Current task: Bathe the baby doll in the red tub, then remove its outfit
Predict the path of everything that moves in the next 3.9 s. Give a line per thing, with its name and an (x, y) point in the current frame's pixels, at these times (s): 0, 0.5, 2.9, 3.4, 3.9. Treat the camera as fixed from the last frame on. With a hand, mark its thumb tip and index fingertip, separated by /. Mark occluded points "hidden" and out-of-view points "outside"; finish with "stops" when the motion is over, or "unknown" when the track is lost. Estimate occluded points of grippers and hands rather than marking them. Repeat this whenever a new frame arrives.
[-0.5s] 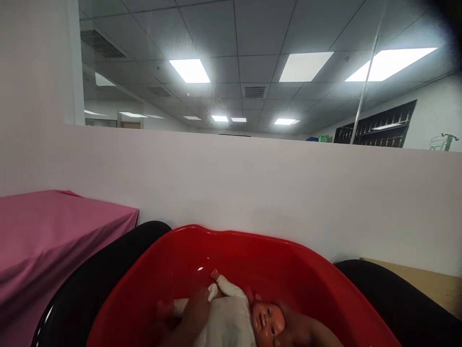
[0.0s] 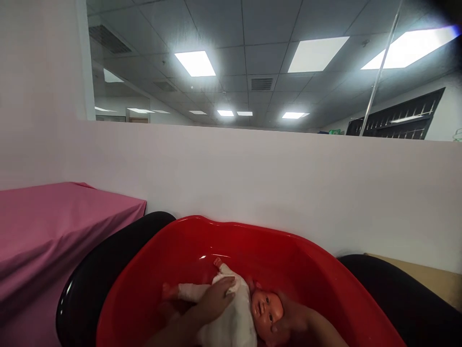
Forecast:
small white washcloth: (230, 287) (217, 278) hidden hidden hidden
left hand: (232, 293)/(237, 279) (211, 285)/(213, 286) (217, 323)/(211, 317) unknown

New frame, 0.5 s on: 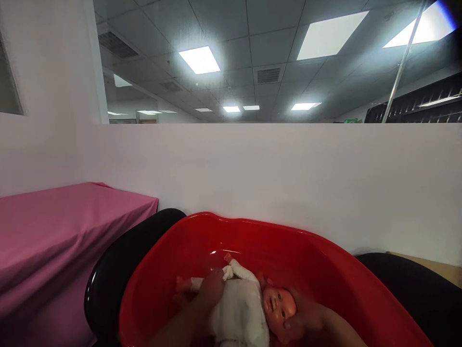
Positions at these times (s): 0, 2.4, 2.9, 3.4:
left hand: (222, 280)/(224, 281) (229, 317)/(223, 310) unknown
right hand: (289, 332)/(273, 294) (287, 331)/(280, 289) (288, 331)/(283, 291) (289, 330)/(284, 291)

